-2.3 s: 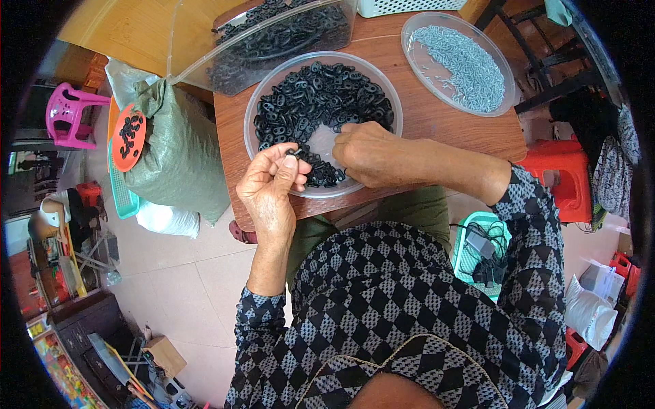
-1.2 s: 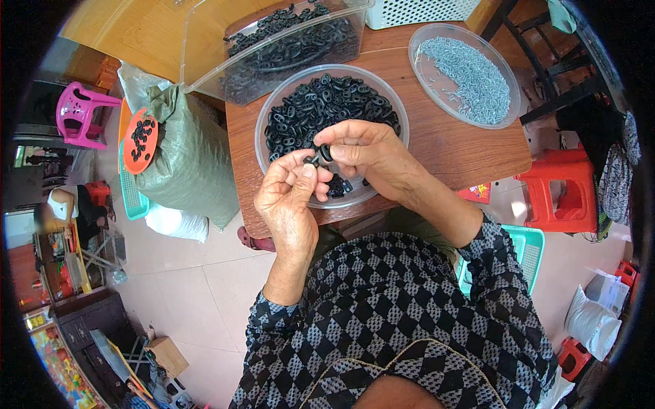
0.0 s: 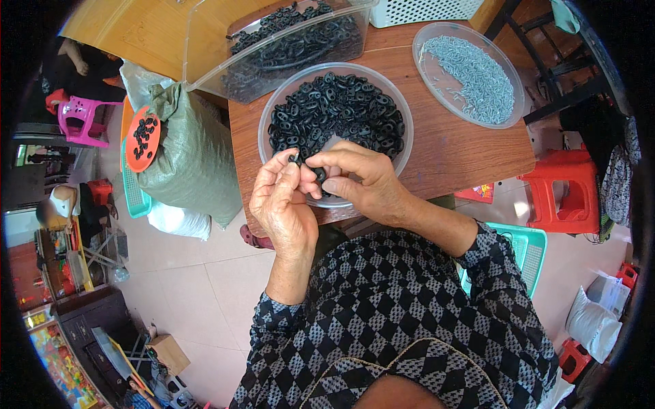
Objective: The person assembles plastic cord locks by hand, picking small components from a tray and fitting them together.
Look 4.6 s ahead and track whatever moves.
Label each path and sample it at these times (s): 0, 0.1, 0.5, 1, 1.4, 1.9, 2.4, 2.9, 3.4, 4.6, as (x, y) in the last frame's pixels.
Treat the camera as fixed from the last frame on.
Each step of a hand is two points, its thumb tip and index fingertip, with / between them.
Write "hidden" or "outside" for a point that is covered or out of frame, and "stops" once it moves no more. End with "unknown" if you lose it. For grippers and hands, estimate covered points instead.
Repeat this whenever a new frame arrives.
small black cord lock plunger: (295, 160) (295, 160) (306, 166) (310, 168) (313, 170) (314, 171) (315, 171) (316, 172) (316, 171) (318, 160)
black oval cord lock body: (319, 175) (321, 174) (324, 159) (325, 158) (323, 158) (323, 160) (324, 161) (324, 164) (323, 167) (323, 160)
left hand: (290, 166)/(291, 152) (290, 166)/(291, 153) (301, 172)/(302, 159) (306, 172)/(307, 158) (312, 175)/(310, 162) (313, 180)/(312, 165) (313, 179)/(311, 164) (314, 179)/(314, 167) (319, 177)/(313, 161) (315, 162)/(313, 147)
right hand: (327, 182)/(313, 167) (327, 181)/(315, 169) (331, 161)/(321, 162) (329, 156)/(321, 151) (330, 158)/(318, 149) (330, 161)/(323, 154) (329, 161)/(323, 158) (329, 162)/(322, 158) (328, 165)/(322, 161) (332, 174)/(328, 156)

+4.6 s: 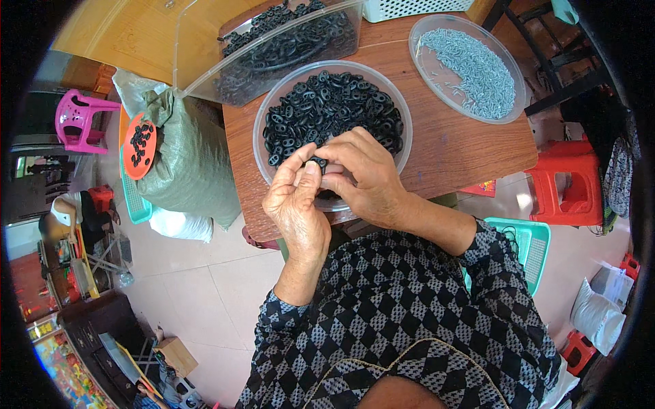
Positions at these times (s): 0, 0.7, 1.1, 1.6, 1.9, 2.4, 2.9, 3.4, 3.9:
small black cord lock plunger: (314, 164) (319, 171) (317, 170) (313, 172) (315, 174) (334, 160) hidden hidden hidden
black oval cord lock body: (319, 164) (324, 172) (321, 170) (317, 171) (319, 174) (338, 161) hidden hidden hidden
left hand: (311, 165)/(309, 150) (313, 177)/(309, 159) (313, 181)/(306, 160) (308, 182)/(304, 162) (306, 182)/(304, 168) (324, 167)/(326, 152) (290, 161)/(287, 152) (327, 160)/(341, 147) (333, 157)/(341, 148)
right hand: (329, 177)/(324, 159) (333, 183)/(331, 163) (328, 185)/(329, 165) (323, 182)/(326, 163) (321, 184)/(325, 164) (342, 172)/(345, 152) outside (382, 91)/(376, 85) (384, 106)/(378, 99)

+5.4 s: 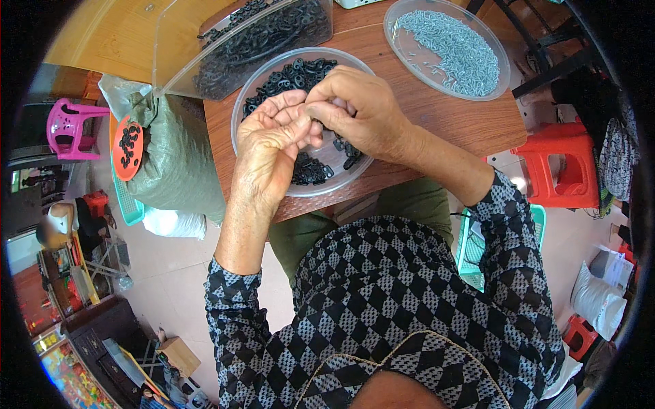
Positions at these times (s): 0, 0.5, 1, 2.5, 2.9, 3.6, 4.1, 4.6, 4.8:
left hand: (305, 115)/(302, 98) (298, 109)/(297, 95) (329, 176)/(335, 166) (293, 146)/(301, 145) (295, 149)/(299, 145) (305, 170)/(309, 148) (311, 154)/(306, 142) (295, 150)/(300, 148) (297, 149)/(301, 145)
right hand: (315, 113)/(320, 109) (316, 113)/(323, 111) (353, 102)/(353, 103) (318, 145)/(320, 150) (317, 148)/(319, 150) (319, 140)/(320, 148) (316, 143)/(319, 141) (319, 147)/(319, 149) (319, 147)/(319, 150)

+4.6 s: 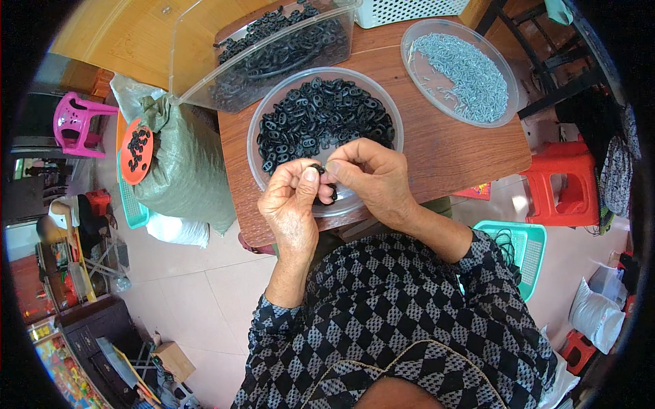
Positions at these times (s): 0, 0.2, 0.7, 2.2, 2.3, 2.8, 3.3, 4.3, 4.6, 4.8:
small black cord lock plunger: (317, 169) (316, 166) (316, 168) hidden (317, 170) (318, 171) (317, 170) (281, 166) stops
right hand: (334, 167)/(334, 169) (333, 167)/(333, 169) (333, 166)/(331, 168) (333, 169)/(333, 171) (333, 170)/(332, 171) (332, 172)/(332, 174) (329, 175)/(329, 177) (314, 143)/(311, 136) (318, 149)/(315, 143) (319, 156)/(317, 148)

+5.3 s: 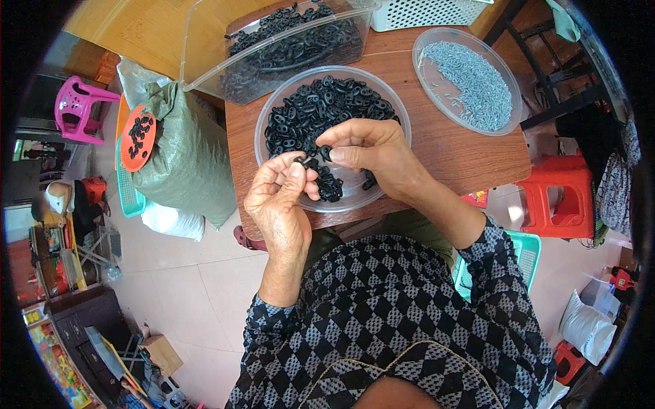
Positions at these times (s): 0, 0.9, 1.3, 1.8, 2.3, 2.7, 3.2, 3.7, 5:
small black cord lock plunger: (301, 162) (310, 168) (312, 169) (313, 166) (319, 167) (319, 167) (315, 168) (319, 171) (316, 177)
black oval cord lock body: (325, 153) (323, 157) (322, 160) (320, 163) (323, 164) (322, 164) (319, 165) (323, 170) (320, 177)
left hand: (295, 164)/(298, 158) (308, 171)/(307, 159) (312, 174)/(309, 161) (315, 172)/(304, 157) (322, 173)/(311, 155) (321, 173)/(314, 153) (311, 172)/(307, 155) (318, 182)/(312, 162) (313, 189)/(306, 175)
right hand: (333, 157)/(321, 141) (331, 162)/(321, 147) (331, 163)/(320, 150) (328, 166)/(324, 160) (331, 163)/(324, 155) (331, 165)/(326, 164) (331, 180)/(326, 160) (329, 184)/(330, 164) (322, 186)/(326, 164)

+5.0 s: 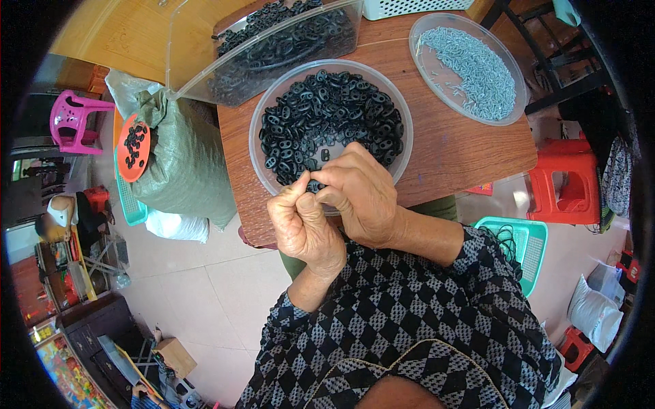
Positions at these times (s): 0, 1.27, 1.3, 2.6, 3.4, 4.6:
left hand: (308, 198)/(301, 183) (257, 186)/(249, 175) (258, 185)/(249, 175) (257, 152)/(256, 125) (274, 151)/(277, 132) (303, 179)/(302, 165)
right hand: (317, 196)/(319, 174) (418, 41)/(417, 31) (423, 51)/(422, 42) (465, 139)/(461, 132) (447, 154)/(443, 149) (431, 161)/(425, 155)

